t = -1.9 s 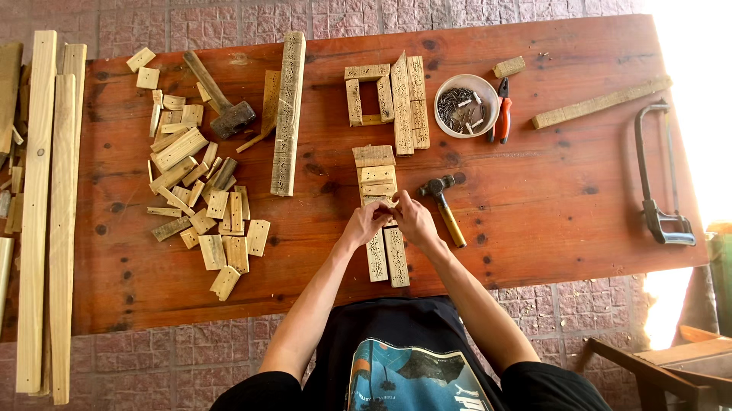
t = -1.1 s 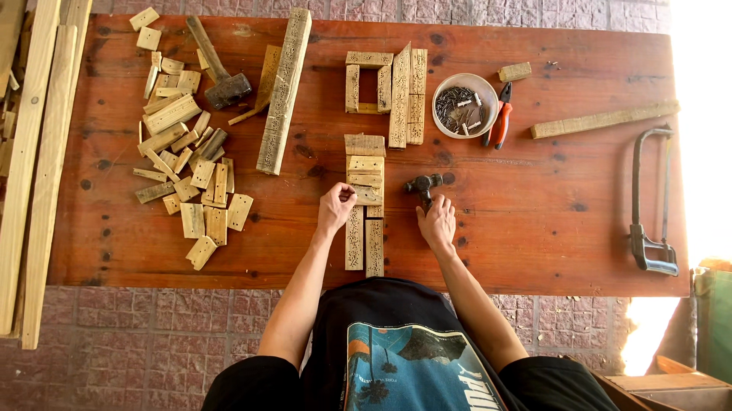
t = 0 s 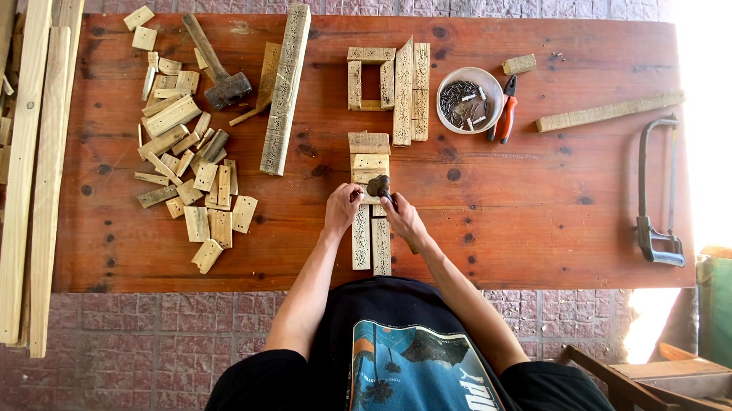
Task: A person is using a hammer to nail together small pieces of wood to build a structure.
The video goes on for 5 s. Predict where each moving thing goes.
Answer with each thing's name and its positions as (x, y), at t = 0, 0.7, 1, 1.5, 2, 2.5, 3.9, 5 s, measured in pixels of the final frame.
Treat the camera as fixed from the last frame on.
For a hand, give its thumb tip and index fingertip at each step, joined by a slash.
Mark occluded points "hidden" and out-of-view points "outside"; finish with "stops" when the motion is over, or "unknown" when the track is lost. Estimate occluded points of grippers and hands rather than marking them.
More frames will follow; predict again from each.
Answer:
right hand: (384, 196)/(386, 207) (373, 202)/(382, 210) (372, 203)/(378, 210) (373, 204)/(380, 210) (375, 203)/(381, 211) (370, 204)/(375, 212) (370, 201)/(374, 209) (384, 204)/(391, 208)

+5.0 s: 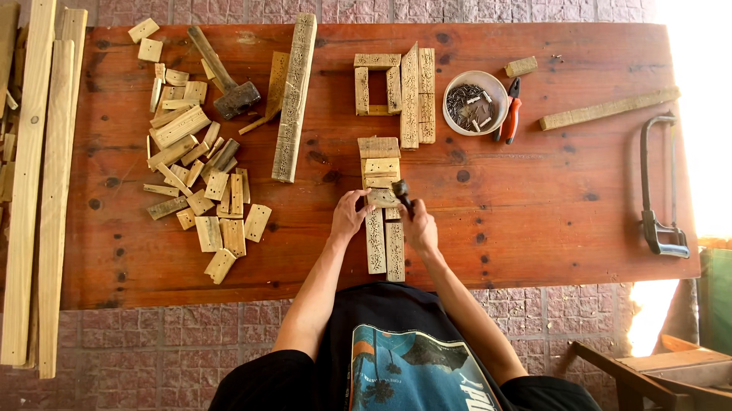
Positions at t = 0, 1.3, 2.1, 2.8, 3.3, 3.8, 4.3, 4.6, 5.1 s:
ball-peen hammer with yellow handle: (407, 204) (434, 210) stops
small flat wooden slat with holes: (233, 237) (233, 237) (233, 237) (233, 237) (233, 237) (232, 232) (292, 233) (337, 230) (386, 227)
left hand: (374, 207)/(370, 192) (386, 223)/(365, 193) (379, 221)/(364, 195) (345, 235)/(343, 227) (255, 245)/(253, 236) (243, 243)/(241, 236) (284, 223)/(283, 213) (323, 220)/(325, 209) (371, 227)/(365, 217)
right hand: (399, 207)/(405, 212) (390, 249)/(406, 240) (394, 237)/(404, 232) (349, 225)/(355, 228) (271, 238)/(280, 226) (257, 245)/(267, 209) (294, 260)/(295, 214) (351, 244)/(349, 210) (391, 242)/(400, 220)

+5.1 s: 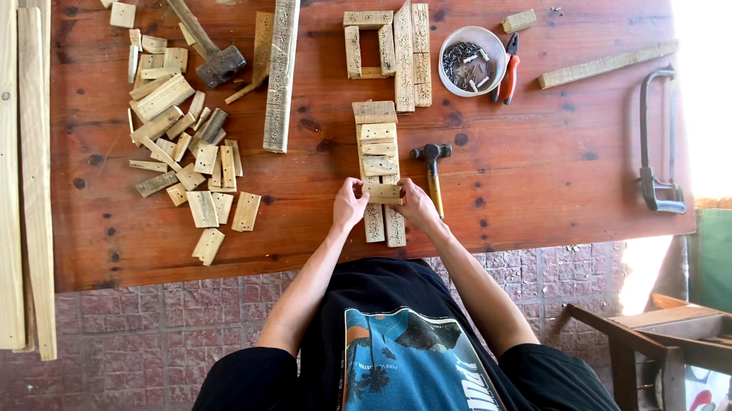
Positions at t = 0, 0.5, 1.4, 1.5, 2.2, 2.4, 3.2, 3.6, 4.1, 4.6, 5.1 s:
left hand: (369, 194)/(362, 184) (369, 194)/(361, 186) (369, 192)/(361, 180) (369, 192)/(361, 180) (399, 164)/(393, 159) (423, 143)/(420, 138) (449, 106)/(448, 105) (446, 110)/(445, 108) stops
right hand: (390, 208)/(398, 186) (392, 203)/(398, 178) (391, 197)/(400, 176) (390, 197)/(400, 176) (414, 164)/(426, 160) (442, 131)/(449, 129) (454, 88)/(454, 80) (460, 79)/(462, 74) (461, 83)/(464, 80) (460, 76)/(459, 70) (462, 77)/(461, 73)

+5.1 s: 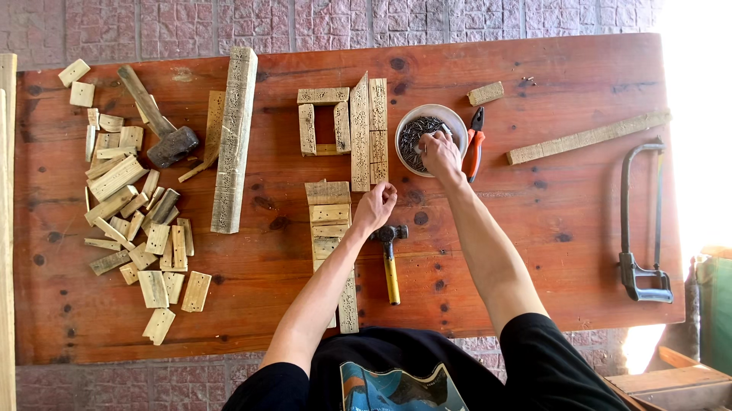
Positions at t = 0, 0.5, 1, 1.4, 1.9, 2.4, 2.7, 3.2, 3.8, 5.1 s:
ball-peen hammer with yellow handle: (390, 258) (390, 258) (390, 258) (390, 258) (391, 253) (395, 247) (387, 257) (360, 277) (353, 281) (347, 275)
left hand: (396, 198)/(397, 194) (394, 197)/(395, 194) (391, 208)/(391, 204) (357, 262)/(355, 255) (326, 279)/(326, 275) (328, 279)/(328, 275) (325, 278)/(324, 274) (316, 276)/(315, 271) (313, 277)/(313, 274) (318, 269)/(317, 267)
right hand: (422, 152)/(422, 148) (419, 154)/(419, 153) (412, 185)/(414, 185) (359, 252)/(364, 247) (370, 263)/(379, 259) (387, 266)/(397, 257) (375, 272)/(387, 269) (351, 286)/(356, 296) (344, 287)/(351, 297) (336, 284)/(346, 293)

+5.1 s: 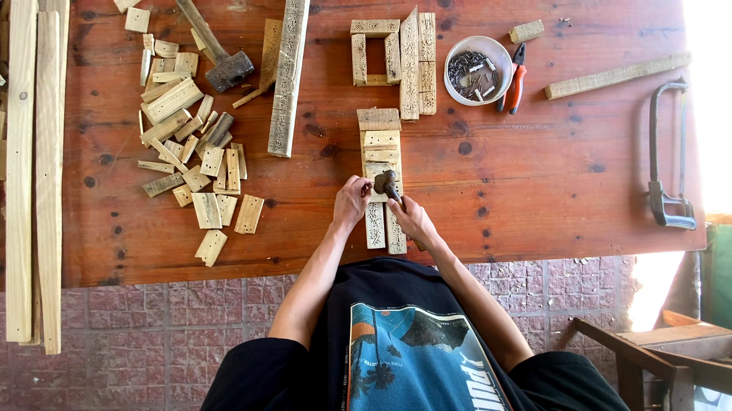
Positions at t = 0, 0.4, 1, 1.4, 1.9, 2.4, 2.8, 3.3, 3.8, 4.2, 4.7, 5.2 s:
right hand: (391, 201)/(398, 213) (386, 201)/(397, 214) (386, 204)/(397, 213) (385, 203)/(397, 213) (386, 200)/(398, 211) (383, 200)/(395, 210) (385, 200)/(394, 212) (381, 203)/(392, 210) (392, 196)/(396, 209) (407, 190)/(394, 212) (404, 189)/(390, 213) (400, 190)/(388, 213)

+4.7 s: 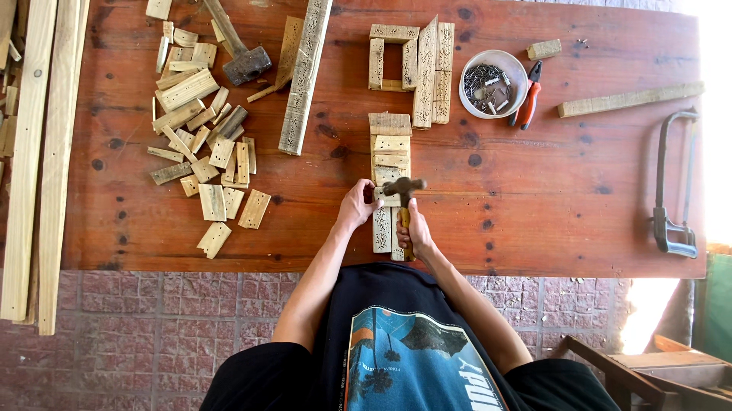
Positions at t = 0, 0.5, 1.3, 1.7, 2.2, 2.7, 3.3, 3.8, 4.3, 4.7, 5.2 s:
ball-peen hammer with yellow handle: (405, 205) (402, 206) (404, 204) (415, 205) (403, 204) (397, 204) (394, 206) (399, 202) (406, 201) (441, 203) (441, 203)
left hand: (382, 206)/(373, 188) (382, 205)/(373, 188) (383, 205)/(374, 188) (382, 202)/(378, 173) (386, 206)/(383, 180) (383, 202)/(380, 174) (384, 203)/(379, 175) (387, 202)/(381, 173) (386, 202)/(382, 173) (383, 195)/(379, 175) (396, 212)/(367, 178)
right hand: (413, 197)/(398, 220) (409, 198)/(396, 220) (412, 194)/(399, 216) (422, 196)/(406, 218) (405, 199)/(401, 220) (396, 203)/(398, 217) (392, 204)/(396, 216) (399, 202)/(401, 215) (405, 201)/(407, 215) (439, 218)/(446, 208) (432, 216)/(449, 203)

